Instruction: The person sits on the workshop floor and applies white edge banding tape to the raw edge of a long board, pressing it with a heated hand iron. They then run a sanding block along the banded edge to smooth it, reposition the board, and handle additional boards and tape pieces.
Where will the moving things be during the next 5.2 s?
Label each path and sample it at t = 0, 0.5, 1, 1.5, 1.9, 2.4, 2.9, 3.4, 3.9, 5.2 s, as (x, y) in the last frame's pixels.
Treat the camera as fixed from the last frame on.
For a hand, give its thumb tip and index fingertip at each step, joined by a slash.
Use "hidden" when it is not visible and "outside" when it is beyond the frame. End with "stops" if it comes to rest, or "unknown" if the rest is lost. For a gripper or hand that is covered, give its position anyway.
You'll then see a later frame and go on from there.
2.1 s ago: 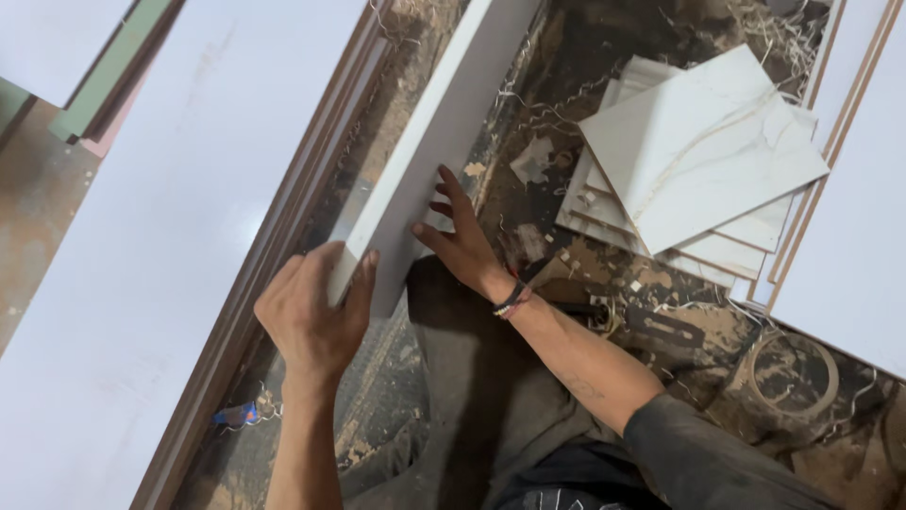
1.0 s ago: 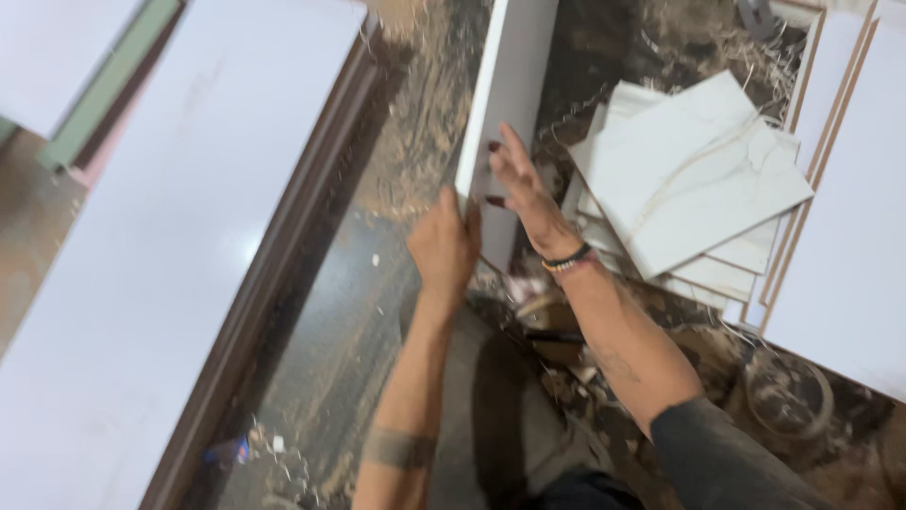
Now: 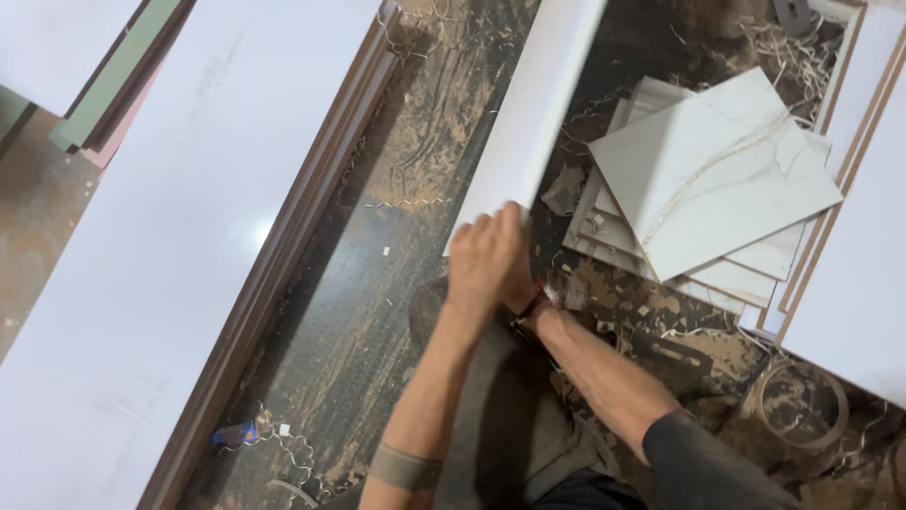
short white laminated board: (535, 106) (589, 144) (588, 158) (524, 180) (528, 137) (571, 131) (549, 116) (535, 117) (542, 124) (639, 118)
left hand: (522, 213)/(510, 220) (504, 256)/(489, 233) (405, 201)/(393, 224) (363, 242)/(353, 262) (378, 359)/(362, 343) (405, 474)/(398, 462) (401, 470)/(395, 463) (413, 461)/(405, 452) (417, 462)/(410, 458) (403, 486)/(394, 478)
right hand: (471, 225)/(467, 205) (519, 279)/(522, 265) (570, 327)/(561, 310) (562, 348)/(546, 330) (567, 225)/(559, 221) (607, 191)/(596, 189) (588, 163)/(582, 162) (572, 187)/(564, 187) (593, 185)/(576, 187) (625, 193)/(624, 176)

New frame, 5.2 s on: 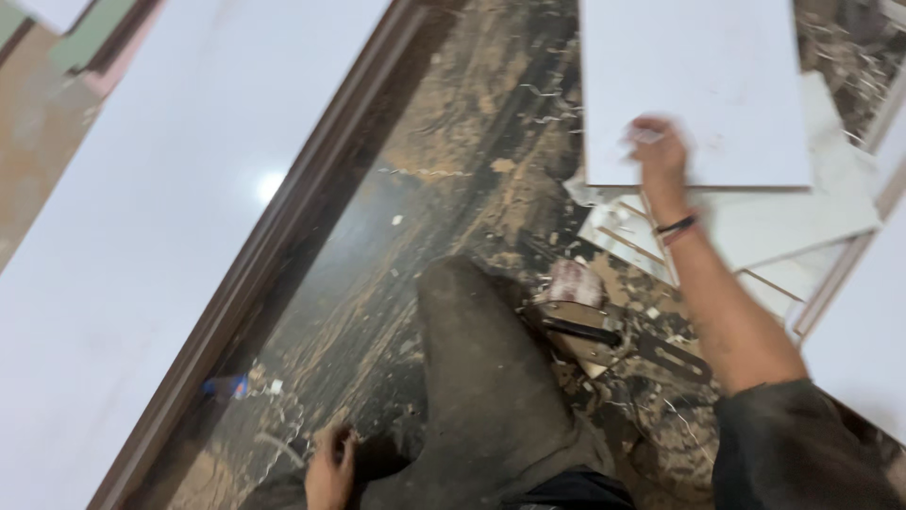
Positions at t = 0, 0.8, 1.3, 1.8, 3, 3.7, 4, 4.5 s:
long white laminated board: (163, 213) (80, 297) (73, 321) (152, 333) (207, 491) (183, 509) outside (230, 478)
left hand: (359, 425)/(351, 417) (109, 383)/(75, 362) (126, 408)/(116, 389) (174, 451)/(145, 422) outside outside outside outside
right hand: (637, 138)/(638, 118) (368, 283)/(366, 276) (350, 298)/(347, 290) (243, 302)/(177, 295) (242, 401)/(229, 380) (198, 448)/(191, 423) (165, 500)/(144, 483) (310, 335)/(294, 323)

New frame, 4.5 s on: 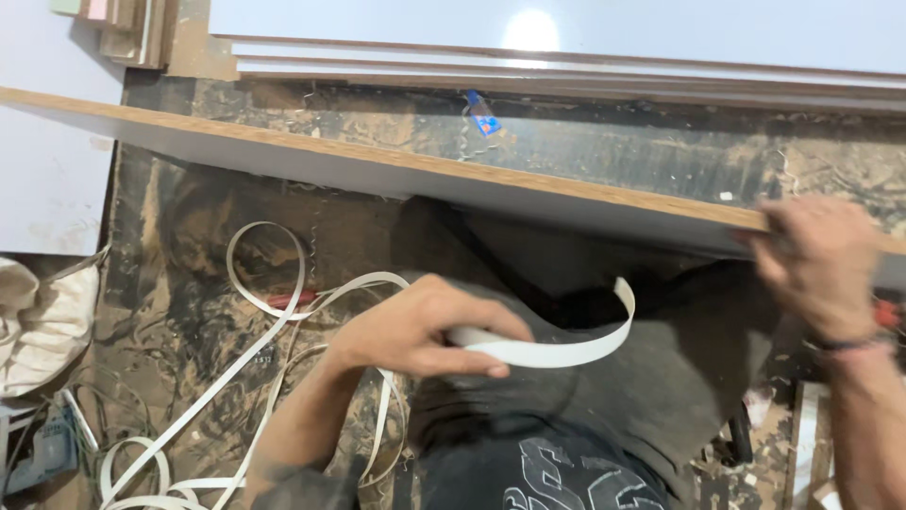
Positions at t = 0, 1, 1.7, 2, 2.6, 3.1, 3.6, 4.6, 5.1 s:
long white laminated board: (453, 191) (645, 223) (630, 214) (608, 209) (614, 211) (640, 210) (642, 201) (614, 201) (573, 194)
white edge banding tape: (531, 353) (685, 193) (711, 199) (725, 203) (699, 205) (719, 200) (714, 196) (679, 188) (580, 171)
metal hand iron with black handle: hidden hidden (767, 432) (767, 432) (767, 432) (767, 432) (758, 417) outside outside
blue-backed sandpaper piece: (728, 388) (728, 388) (728, 388) (728, 388) (728, 388) (745, 380) (762, 384) (803, 395) (803, 395)
left hand: (504, 377)/(526, 342) (602, 190)/(618, 162) (599, 193)/(602, 165) (541, 166)/(545, 150) (860, 260)/outside outside outside outside (715, 210)/(706, 203)
right hand: (741, 235)/(761, 220) (824, 213)/(880, 164) (896, 245)/outside outside outside (787, 356)/(787, 352) (749, 380)/(748, 375) outside (887, 128)/(883, 143)

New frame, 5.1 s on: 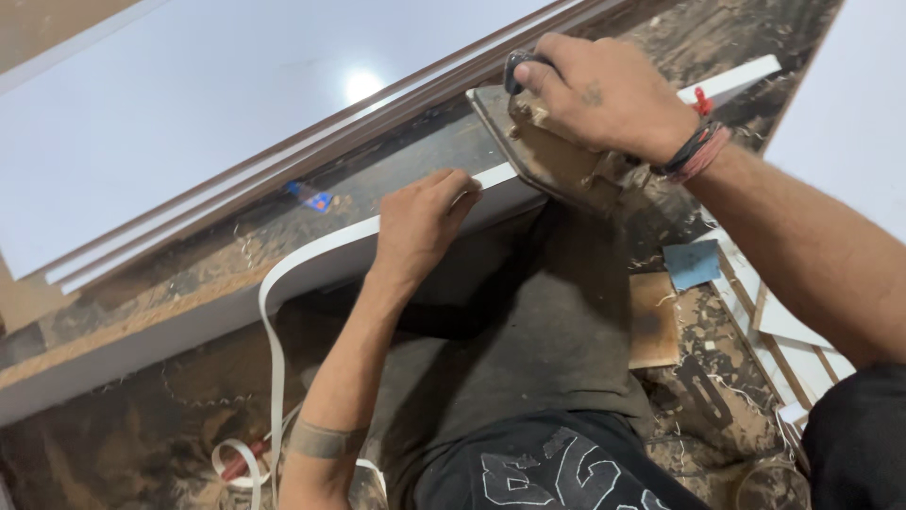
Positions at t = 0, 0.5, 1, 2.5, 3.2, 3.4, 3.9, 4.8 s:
long white laminated board: (361, 255) (360, 259) (373, 255) (359, 263) (348, 262) (345, 265) (350, 261) (377, 244)
white edge banding tape: (354, 232) (449, 195) (456, 194) (431, 205) (372, 231) (351, 239) (421, 209) (455, 195)
metal hand iron with black handle: (559, 149) (609, 112) hidden (807, 57) (423, 215) (384, 237) (729, 92) (655, 301)
left hand: (479, 194)/(470, 192) (436, 211)/(429, 205) (434, 214)/(427, 208) (337, 254)/(325, 239) (345, 253)/(332, 239) (340, 256)/(327, 241) (333, 256)/(319, 239) (324, 259)/(313, 241)
right hand: (526, 71)/(546, 76) (601, 58)/(601, 56) unknown

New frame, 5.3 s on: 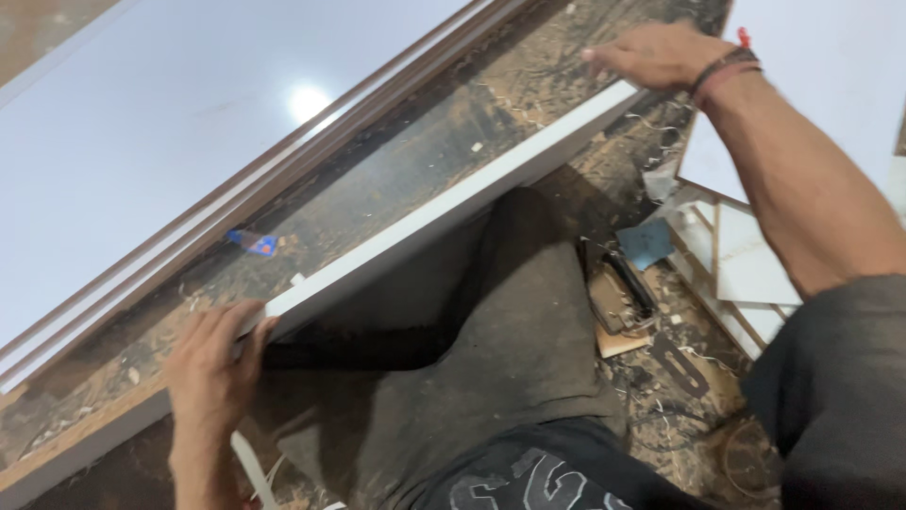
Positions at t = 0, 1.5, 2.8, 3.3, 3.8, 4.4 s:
white edge banding tape: (375, 244) (362, 257) (375, 248) (381, 243) stops
right hand: (583, 63)/(584, 78) (513, 98)/(499, 99) (668, 9)/(620, 33) (661, 64)/(665, 64) (660, 66)/(656, 80) (665, 51)/(662, 58)

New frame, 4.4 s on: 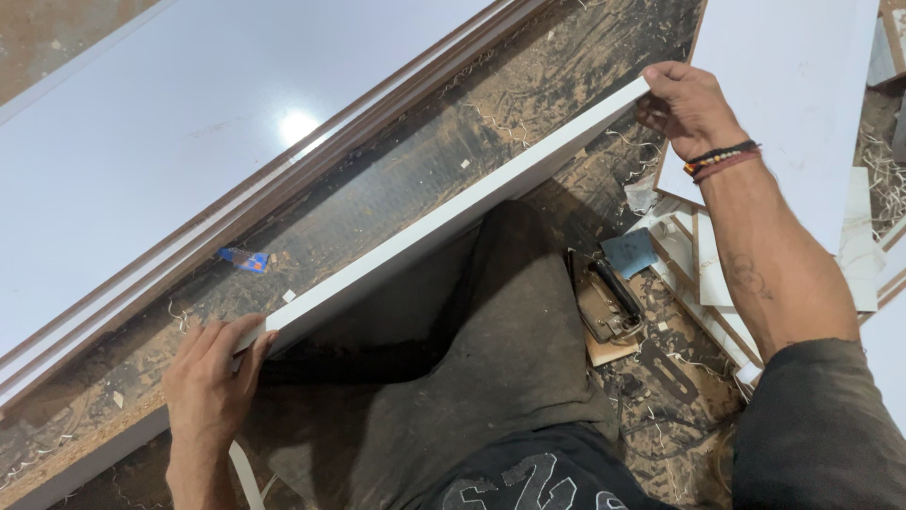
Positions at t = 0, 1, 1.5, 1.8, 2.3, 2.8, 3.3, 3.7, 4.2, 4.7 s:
long white laminated board: (311, 319) (305, 319) (357, 280) (322, 296) (340, 263) (341, 261) (337, 259) (349, 258) (340, 326) (335, 299)
white edge banding tape: (382, 252) (374, 257) (408, 234) (366, 241) (356, 219) (353, 219) (348, 218) (348, 237) (311, 322) (413, 245)
flat slotted metal blade: (667, 373) (667, 373) (667, 373) (667, 373) (667, 373) (667, 373) (667, 373) (668, 372) (646, 258) (629, 140)
left hand: (272, 335)/(255, 319) (270, 333)/(255, 317) (256, 341)/(240, 332) (242, 341)/(225, 333) (224, 327)/(208, 320) (212, 334)/(197, 323) (196, 352)/(185, 339) (217, 352)/(196, 342) (450, 298)/(440, 252) (381, 282)/(402, 234)
right hand: (648, 70)/(645, 77) (628, 19)/(619, 31) (231, 319)/(219, 264) unknown

